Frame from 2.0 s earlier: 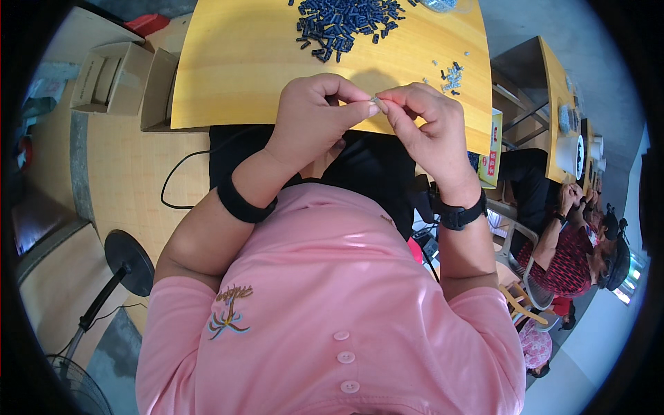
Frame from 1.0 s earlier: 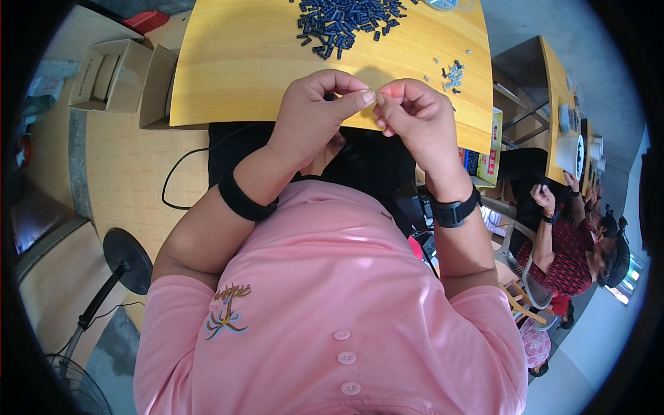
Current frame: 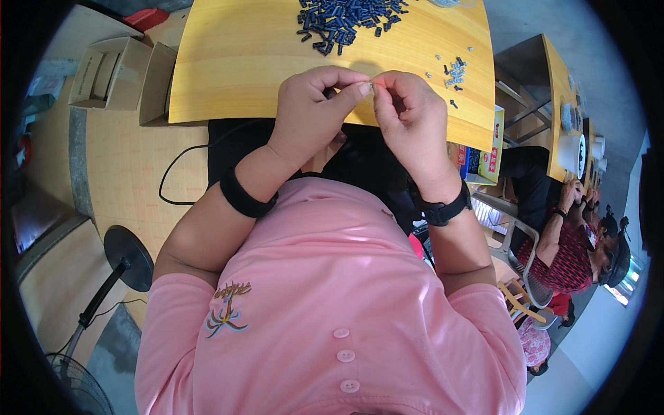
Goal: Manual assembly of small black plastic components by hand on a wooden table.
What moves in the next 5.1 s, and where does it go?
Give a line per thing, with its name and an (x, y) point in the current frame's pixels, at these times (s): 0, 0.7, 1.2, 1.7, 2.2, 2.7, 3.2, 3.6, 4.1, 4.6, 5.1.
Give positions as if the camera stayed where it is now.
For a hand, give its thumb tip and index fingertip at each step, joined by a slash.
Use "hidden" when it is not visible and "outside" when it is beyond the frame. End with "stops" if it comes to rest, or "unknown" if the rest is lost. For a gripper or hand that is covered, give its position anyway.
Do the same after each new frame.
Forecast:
small tangled metal springs: (371, 84) (364, 85) (367, 95) (365, 100) (368, 92) (372, 85) (369, 78) (373, 82) (372, 82) stops
left hand: (364, 89)/(360, 84) (358, 87)/(356, 84) (358, 93)/(360, 97) (355, 93)/(362, 104) (356, 86)/(366, 104) (363, 83)/(365, 91) (361, 83)/(357, 84) (365, 85)/(361, 92) (361, 84)/(366, 86) (361, 87)/(363, 83) (364, 92)/(364, 100)
right hand: (379, 90)/(380, 85) (369, 89)/(367, 90) (378, 94)/(379, 92) (377, 101)/(378, 95) (377, 92)/(376, 91) (380, 86)/(382, 92) (372, 83)/(376, 87) stops

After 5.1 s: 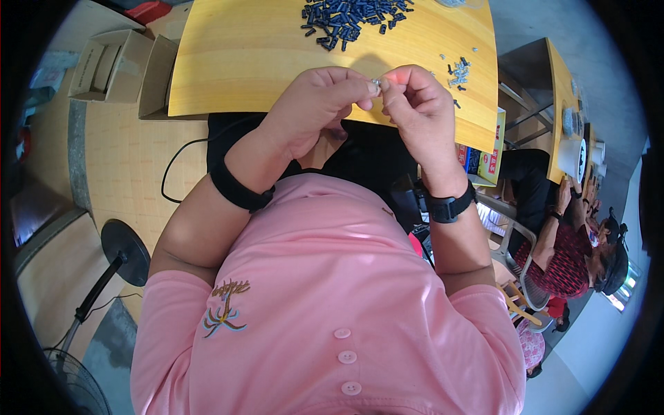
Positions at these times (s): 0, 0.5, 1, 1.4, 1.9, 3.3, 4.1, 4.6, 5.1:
small tangled metal springs: (377, 84) (379, 83) (378, 83) (378, 80) (377, 83) (375, 89) (378, 100) (381, 90) (376, 94)
left hand: (369, 89)/(369, 97) (370, 85)/(370, 90) (374, 91)/(372, 91) (372, 85)/(375, 91) (368, 85)/(371, 89) (371, 93)/(367, 93) (370, 106)/(368, 108) (370, 96)/(369, 99) (368, 96)/(372, 100)
right hand: (380, 86)/(380, 85) (386, 85)/(385, 84) (384, 85)/(384, 85) (385, 81)/(385, 83) (384, 84)/(383, 84) (383, 91)/(388, 94) (387, 101)/(384, 100) (388, 92)/(385, 91) (384, 90)/(380, 89)

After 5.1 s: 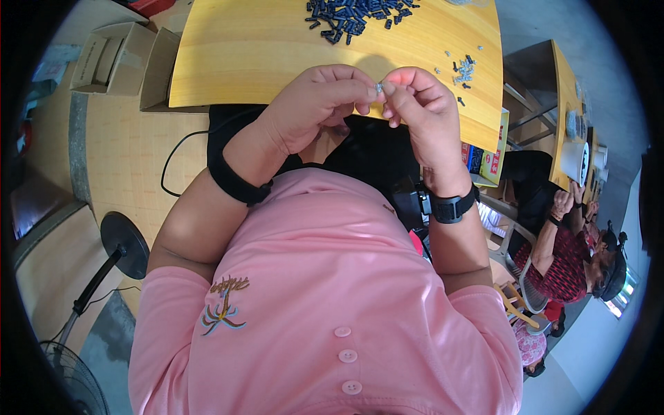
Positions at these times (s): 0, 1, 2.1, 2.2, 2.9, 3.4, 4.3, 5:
small tangled metal springs: (379, 88) (382, 92) (379, 88) (379, 88) (380, 82) (381, 76) stops
left hand: (370, 90)/(374, 94) (373, 96)/(375, 101) (378, 99)/(373, 90) (378, 100)/(373, 91) (375, 90)/(369, 88) (377, 84)/(375, 77) (378, 82)/(373, 82) (379, 79)/(382, 81)

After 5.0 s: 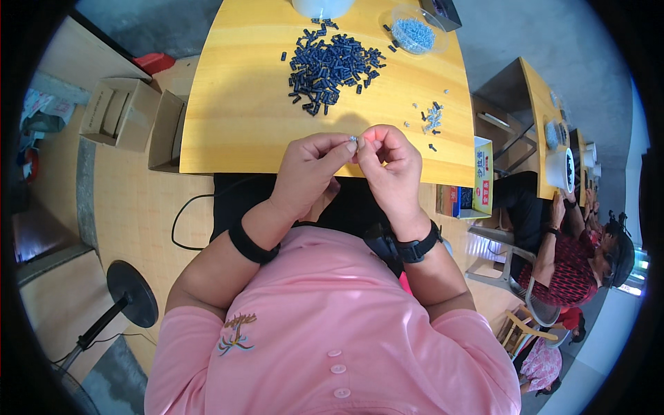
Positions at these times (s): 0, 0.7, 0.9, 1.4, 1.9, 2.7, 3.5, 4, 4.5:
small tangled metal springs: (353, 139) (350, 145) (351, 143) (353, 149) (357, 154) (355, 146) (355, 156) (356, 158) (359, 162)
left hand: (352, 144)/(356, 145) (345, 151)/(345, 154) (343, 150)/(344, 152) (347, 154)/(355, 158) (355, 158)/(362, 161) (348, 154)/(345, 156) (352, 160)/(356, 163) stops
right hand: (358, 142)/(361, 140) (357, 149)/(359, 147) (357, 148)/(358, 146) (361, 146)/(358, 144) (364, 151)/(361, 149) (360, 152)/(362, 151) (366, 160)/(356, 146) (364, 163)/(361, 155) (365, 163)/(369, 163)

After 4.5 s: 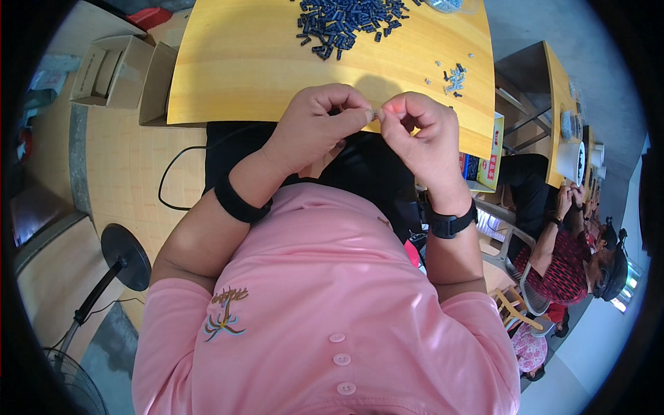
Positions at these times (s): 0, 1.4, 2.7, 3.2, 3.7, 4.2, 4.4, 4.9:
small tangled metal springs: (375, 115) (375, 100) (374, 103) (376, 104) (375, 109) (374, 113) (376, 108) (379, 109)
left hand: (368, 115)/(367, 120) (368, 102)/(370, 109) (362, 107)/(363, 100) (364, 111)/(360, 104) (365, 116)/(362, 108) (367, 119)/(359, 110) (365, 120)/(359, 112) (366, 115)/(365, 108)
right hand: (382, 117)/(386, 118) (382, 111)/(381, 105) (383, 116)/(387, 109) (384, 115)/(389, 111) (383, 123)/(388, 118) (379, 124)/(387, 119) (380, 116)/(383, 112) (385, 117)/(388, 112)

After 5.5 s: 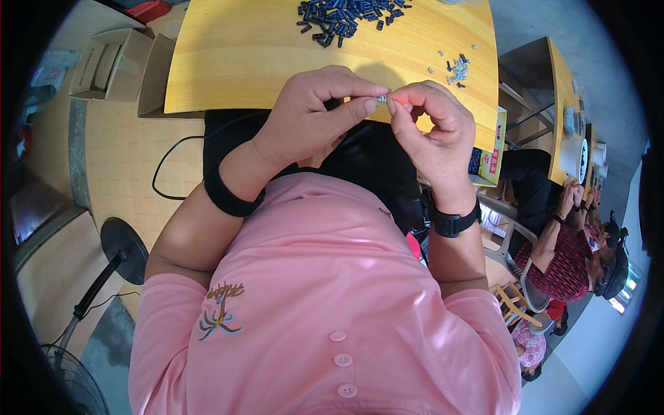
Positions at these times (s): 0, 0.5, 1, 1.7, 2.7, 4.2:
small tangled metal springs: (382, 99) (379, 101) (377, 101) (382, 109) (382, 108) (371, 116)
left hand: (368, 104)/(377, 96) (370, 107)/(375, 105) (364, 107)/(366, 108) (369, 117)/(370, 110) (373, 117)/(373, 104) (360, 121)/(359, 123)
right hand: (393, 104)/(396, 102) (390, 106)/(391, 103) (386, 107)/(389, 105) (395, 113)/(401, 111) (392, 113)/(390, 109) (380, 118)/(379, 112)

